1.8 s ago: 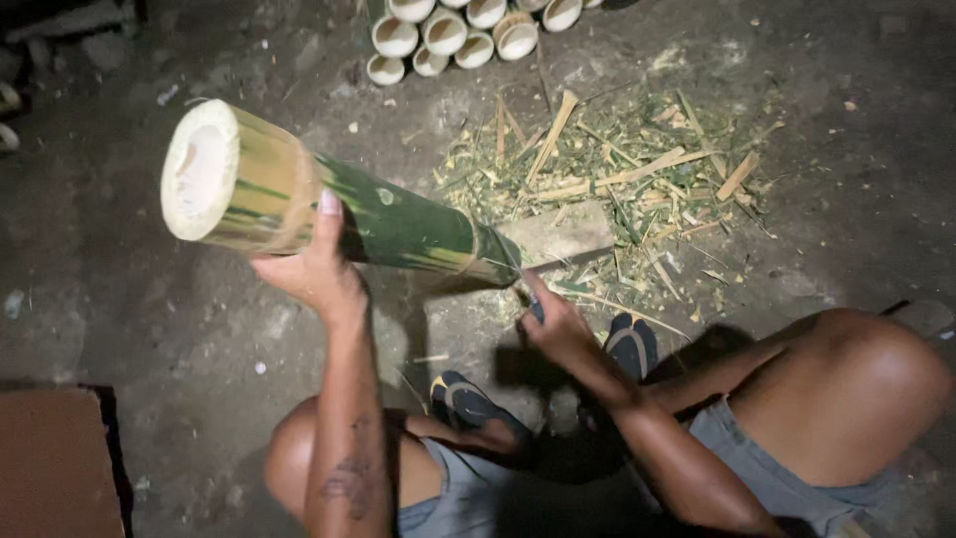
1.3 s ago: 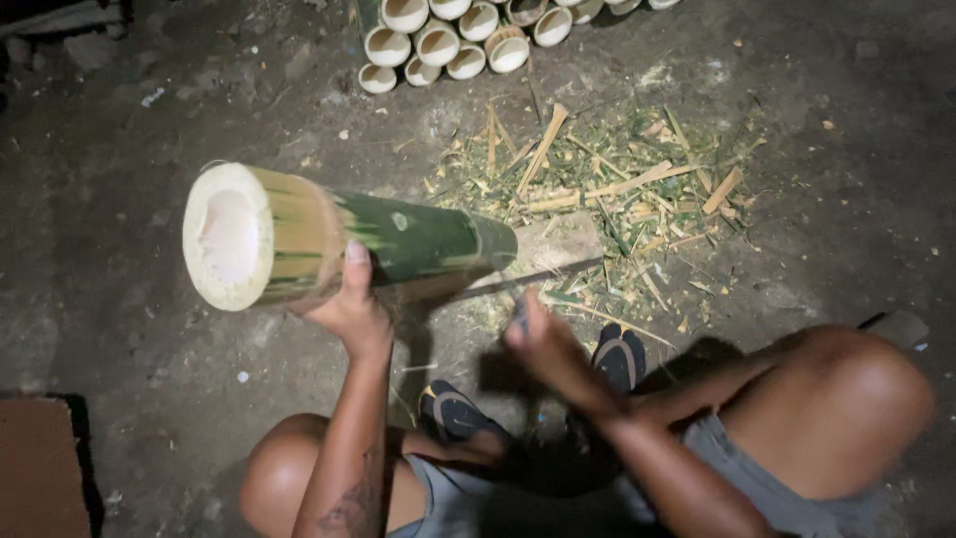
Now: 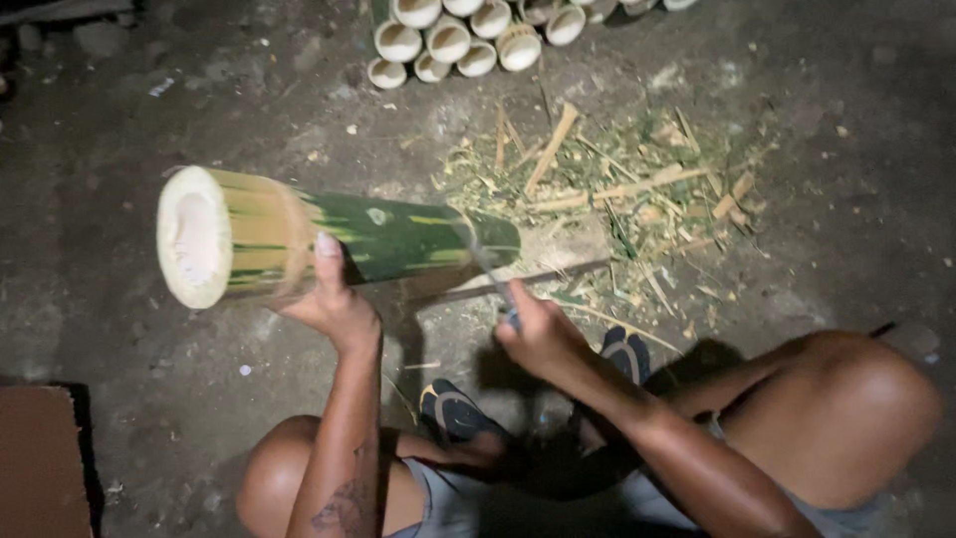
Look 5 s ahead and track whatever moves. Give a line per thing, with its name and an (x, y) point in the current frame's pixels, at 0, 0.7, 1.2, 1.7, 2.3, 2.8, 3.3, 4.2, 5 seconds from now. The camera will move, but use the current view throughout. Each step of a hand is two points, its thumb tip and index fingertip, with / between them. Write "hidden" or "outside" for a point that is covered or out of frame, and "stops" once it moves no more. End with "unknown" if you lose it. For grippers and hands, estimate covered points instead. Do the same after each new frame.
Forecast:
thick green bamboo section: (347, 239) (338, 238) (346, 246) (350, 236) (349, 230) (345, 237) (335, 239) (332, 246) (331, 222)
machete with dark handle: (484, 257) (504, 242) (531, 269) (481, 248) (450, 268) (447, 275) (474, 243) (470, 260) (524, 271)
left hand: (326, 243)/(251, 255) (310, 248)/(245, 254) (322, 250)/(279, 227) (340, 232)/(279, 227) (346, 241)/(272, 244) (350, 230)/(277, 237) (331, 233)/(246, 253) (330, 231)/(245, 253) (312, 216)/(257, 213)
right hand: (507, 323)/(508, 301) (519, 316)/(524, 290) (540, 308)/(547, 279) (503, 324)/(512, 311) (503, 335)/(509, 313) (494, 345)/(506, 328) (499, 332)/(505, 318) (489, 339)/(500, 310) (536, 328)/(549, 307)

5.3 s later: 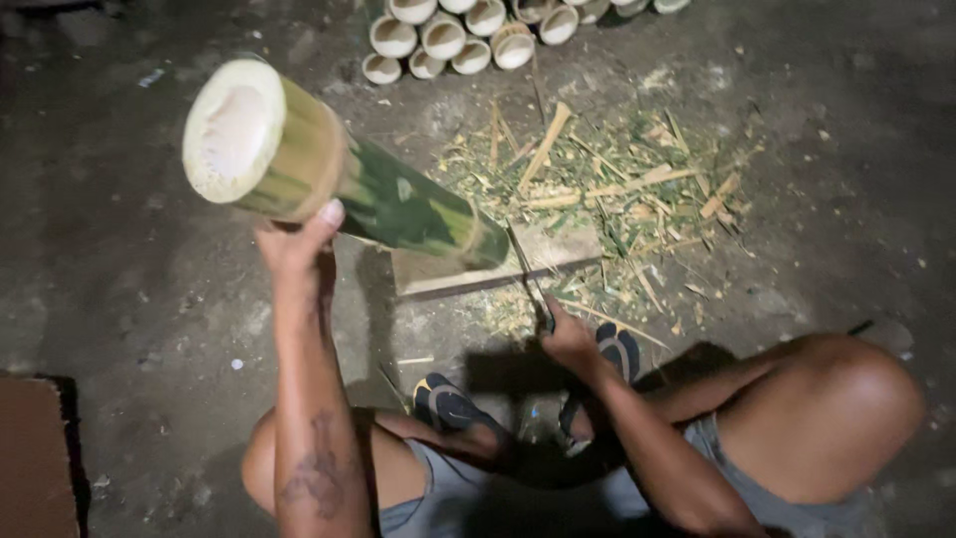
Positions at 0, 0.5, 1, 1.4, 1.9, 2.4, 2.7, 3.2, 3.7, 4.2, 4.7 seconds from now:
thick green bamboo section: (356, 188) (345, 235) (340, 241) (328, 251) (314, 244) (316, 247) (318, 249) (328, 238) (324, 223) (325, 225) (303, 234)
machete with dark handle: (529, 276) (481, 251) (479, 259) (505, 276) (514, 272) (472, 300) (494, 264) (496, 263) (528, 288) (493, 254) (465, 247)
left hand: (338, 212)/(292, 164) (338, 248)/(269, 233) (323, 246)/(272, 227) (303, 250)/(250, 244) (278, 257)/(223, 249) (286, 265)/(236, 251) (285, 271)/(222, 250) (293, 251)/(258, 217) (303, 233)/(250, 210) (326, 207)/(231, 205) (304, 221)/(220, 216)
right hand: (542, 327)/(546, 287) (495, 329)/(499, 290) (509, 340)/(499, 292) (512, 324)/(506, 286) (525, 313)/(523, 283) (493, 356)/(487, 310) (501, 330)/(492, 299) (525, 320)/(525, 292) (541, 316)/(548, 299) (521, 330)/(521, 302) (515, 331)/(513, 305)

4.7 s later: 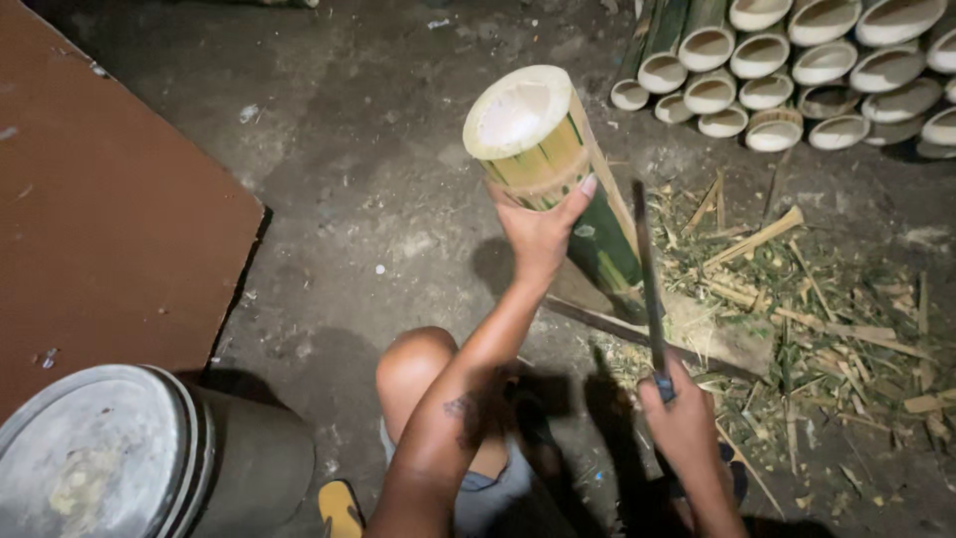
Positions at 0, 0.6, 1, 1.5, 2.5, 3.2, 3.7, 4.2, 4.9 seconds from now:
machete with dark handle: (650, 287) (675, 316) (659, 310) (677, 350) (629, 298) (642, 322) (635, 285) (643, 279) (665, 279)
left hand: (586, 189)/(518, 152) (589, 196)/(545, 159) (586, 182)/(530, 146) (594, 205)/(539, 171) (590, 207)/(517, 182) (588, 202)/(513, 182) (587, 198)/(505, 176) (581, 200)/(512, 176) (601, 204)/(510, 182)
right hand: (652, 388)/(661, 364) (667, 385)/(678, 362) (654, 391)/(662, 365) (655, 404)/(678, 379) (628, 385)/(651, 336) (637, 372)/(652, 328) (644, 369)/(662, 326) (653, 363)/(655, 360) (644, 354)/(665, 318)

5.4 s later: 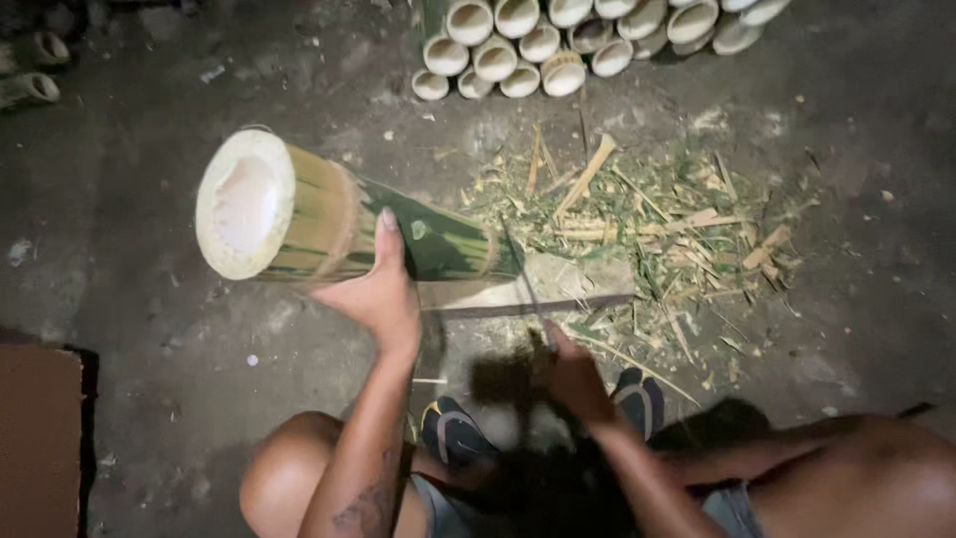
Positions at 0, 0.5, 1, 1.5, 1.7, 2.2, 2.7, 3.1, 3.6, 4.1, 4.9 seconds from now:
thick green bamboo section: (367, 229) (376, 185) (403, 167) (383, 201) (381, 213) (375, 211) (374, 214) (370, 212) (372, 224) (362, 221) (360, 225)
machete with dark handle: (530, 291) (553, 285) (554, 282) (505, 280) (496, 256) (472, 249) (508, 241) (528, 256) (544, 273) (496, 254) (493, 259)
left hand: (384, 193)/(277, 212) (376, 178)/(318, 158) (414, 193)/(353, 135) (413, 206)/(331, 190) (410, 217)/(329, 199) (409, 222)/(324, 214) (406, 219)/(332, 209) (401, 217)/(310, 213) (398, 219)/(306, 222) (389, 218)/(282, 233) (385, 218)/(285, 232)
right hand: (527, 325)/(530, 294) (565, 334)/(564, 316) (558, 336)/(562, 316) (522, 350)/(526, 304) (521, 351)/(522, 310) (524, 340)/(521, 299) (539, 324)/(532, 286) (542, 322)/(536, 296) (546, 322)/(550, 307) (517, 342)/(515, 301) (524, 346)/(522, 309)

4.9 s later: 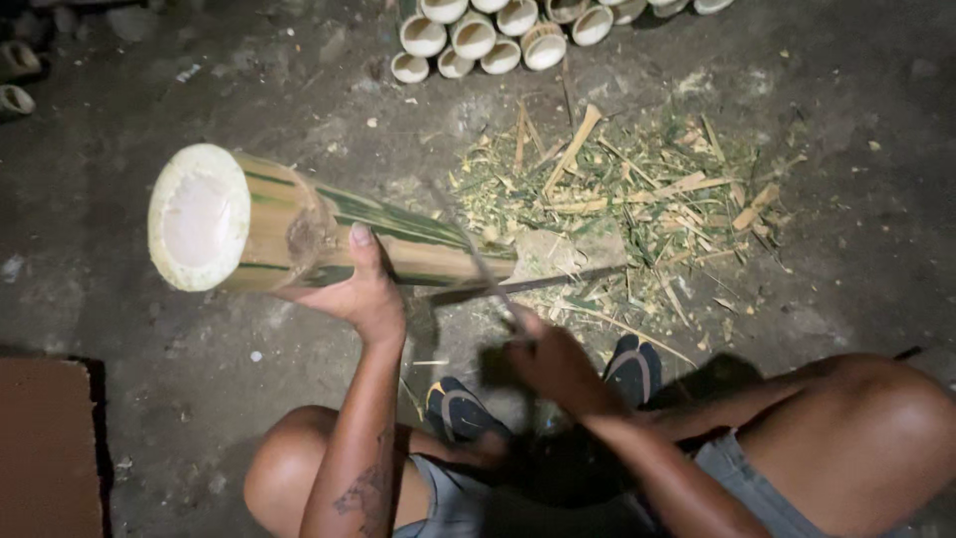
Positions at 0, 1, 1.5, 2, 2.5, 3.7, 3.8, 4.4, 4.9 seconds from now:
thick green bamboo section: (338, 239) (324, 221) (317, 229) (319, 234) (315, 231) (346, 191) (348, 216) (347, 234) (348, 236)
machete with dark handle: (478, 260) (532, 269) (467, 244) (451, 280) (431, 258) (546, 274) (547, 278) (497, 300) (493, 277)
left hand: (361, 231)/(263, 253) (337, 201)/(257, 241) (338, 212)/(248, 259) (337, 210)/(243, 253) (337, 203)/(234, 269) (334, 199)/(284, 171) (339, 206)/(274, 194) (351, 249)/(286, 239) (350, 258)/(283, 246)
right hand: (516, 345)/(512, 307) (538, 328)/(547, 313) (488, 329)/(485, 298) (483, 338)/(482, 297) (489, 343)/(488, 304) (557, 327)/(555, 300) (552, 337)/(552, 309) (517, 353)/(514, 311) (523, 335)/(517, 310)

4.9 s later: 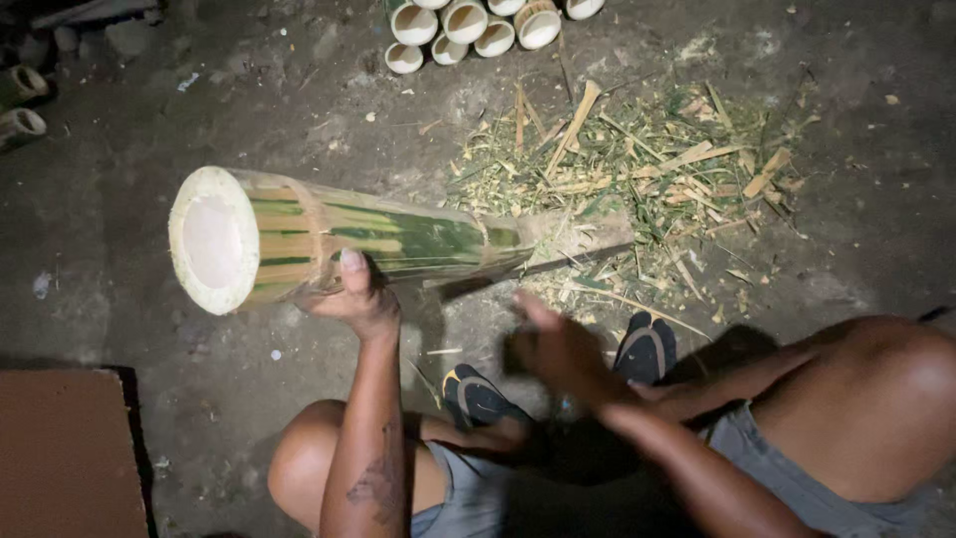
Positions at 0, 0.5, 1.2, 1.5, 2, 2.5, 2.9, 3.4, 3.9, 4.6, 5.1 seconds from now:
thick green bamboo section: (351, 239) (349, 242) (332, 234) (333, 236) (331, 242) (319, 226) (328, 229) (336, 233) (330, 225) (319, 230) (336, 236)
machete with dark handle: (498, 274) (493, 252) (539, 259) (526, 253) (537, 282) (470, 253) (537, 288) (542, 280) (551, 266) (432, 263) (514, 251)
left hand: (354, 262)/(288, 252) (338, 250)/(278, 248) (323, 240)/(274, 236) (326, 237)/(268, 239) (326, 237)/(290, 216) (317, 223)/(252, 233) (303, 225)/(242, 235) (307, 207)/(229, 238) (313, 226)/(256, 225) (331, 228)/(259, 244) (338, 226)/(252, 249)
right hand: (531, 331)/(523, 307) (530, 323)/(518, 286) (542, 310)/(549, 279) (553, 323)/(565, 289) (544, 319)/(561, 310) (533, 316)/(540, 304) (554, 323)/(561, 316) (543, 321)/(553, 310) (560, 314)/(576, 304) (504, 357)/(518, 331) (527, 333)/(541, 318)

